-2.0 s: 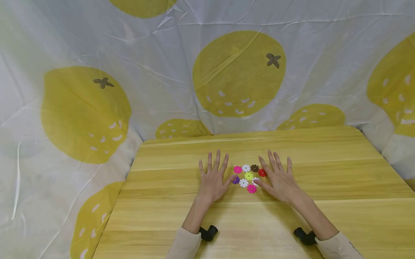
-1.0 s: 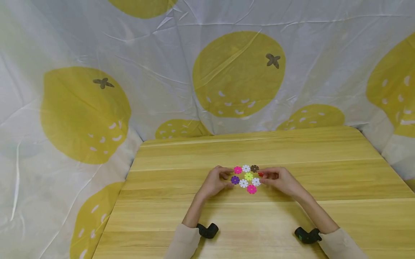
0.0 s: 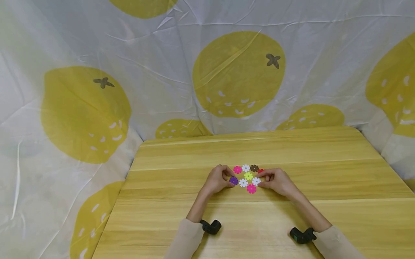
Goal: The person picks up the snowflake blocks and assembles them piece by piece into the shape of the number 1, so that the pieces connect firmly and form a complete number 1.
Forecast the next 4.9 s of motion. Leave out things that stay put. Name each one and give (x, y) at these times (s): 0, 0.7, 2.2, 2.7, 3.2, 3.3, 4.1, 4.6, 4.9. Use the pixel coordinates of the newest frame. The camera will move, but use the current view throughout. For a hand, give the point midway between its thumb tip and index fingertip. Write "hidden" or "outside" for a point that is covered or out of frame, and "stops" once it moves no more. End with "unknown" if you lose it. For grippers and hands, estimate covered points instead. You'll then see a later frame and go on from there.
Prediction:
white snowflake block: (256, 181) (258, 180) (247, 180) (245, 181) (244, 180) (244, 180) (243, 178) (237, 177) (235, 178)
left hand: (230, 182) (229, 179) (235, 179) (235, 179) (235, 178) (236, 179) (239, 179) (234, 178) (233, 180)
right hand: (253, 182) (254, 180) (244, 180) (242, 181) (241, 180) (241, 180) (241, 180) (249, 180) (250, 185)

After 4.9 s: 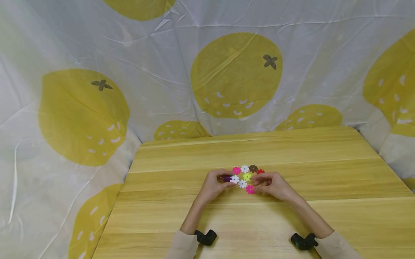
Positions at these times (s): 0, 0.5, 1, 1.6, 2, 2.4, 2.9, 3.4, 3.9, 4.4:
pink snowflake block: (250, 189) (250, 189) (254, 187) (248, 180) (247, 179) (246, 179) (246, 181) (244, 180) (245, 182) (241, 180)
right hand: (249, 186) (247, 189) (250, 188) (245, 181) (243, 180) stops

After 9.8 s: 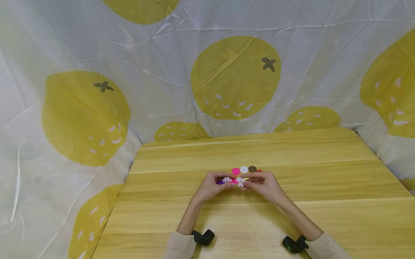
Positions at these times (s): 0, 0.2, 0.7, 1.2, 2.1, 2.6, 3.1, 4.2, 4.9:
white snowflake block: (227, 180) (227, 180) (226, 181) (224, 181) (219, 182) stops
pink snowflake block: (233, 181) (233, 181) (232, 179) (230, 179) (223, 179) (224, 180) stops
white snowflake block: (241, 182) (240, 182) (238, 180) (236, 179) (230, 179) (231, 180) (231, 181) (234, 182) (234, 182)

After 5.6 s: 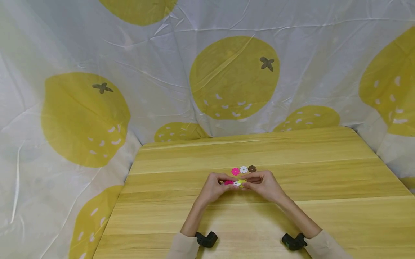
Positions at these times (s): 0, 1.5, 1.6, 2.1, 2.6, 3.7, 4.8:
pink snowflake block: (228, 182) (224, 181) (223, 181) (219, 181) (215, 181) (215, 183) (218, 184)
white snowflake block: (236, 183) (231, 179) (230, 179) (225, 179) (221, 179) (220, 181) (224, 182)
yellow snowflake block: (242, 183) (237, 180) (235, 180) (231, 178) (226, 179) (227, 181) (232, 183)
pink snowflake block: (235, 171) (235, 171) (235, 171) (235, 171) (235, 172) (238, 179) (239, 182)
left hand: (234, 185) (233, 181) (233, 181) (228, 181) (224, 181) (225, 183) (229, 184)
right hand: (238, 183) (236, 179) (235, 179) (236, 174) (233, 171) (234, 178) (236, 182)

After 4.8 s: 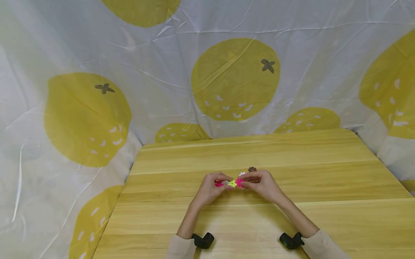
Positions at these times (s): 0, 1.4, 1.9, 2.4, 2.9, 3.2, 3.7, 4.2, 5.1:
yellow snowflake block: (232, 183) (233, 181) (230, 181) (225, 181) stops
pink snowflake block: (239, 183) (240, 182) (237, 181) (232, 181) (231, 181) (230, 180) (231, 181) (235, 179) (234, 184)
white snowflake block: (242, 174) (242, 174) (242, 174) (242, 174) (243, 176) (243, 177) (246, 183) (242, 180) (238, 186)
right hand: (236, 183) (238, 181) (235, 179) (248, 173) (239, 175) (238, 177) (241, 183) (239, 178) (234, 183)

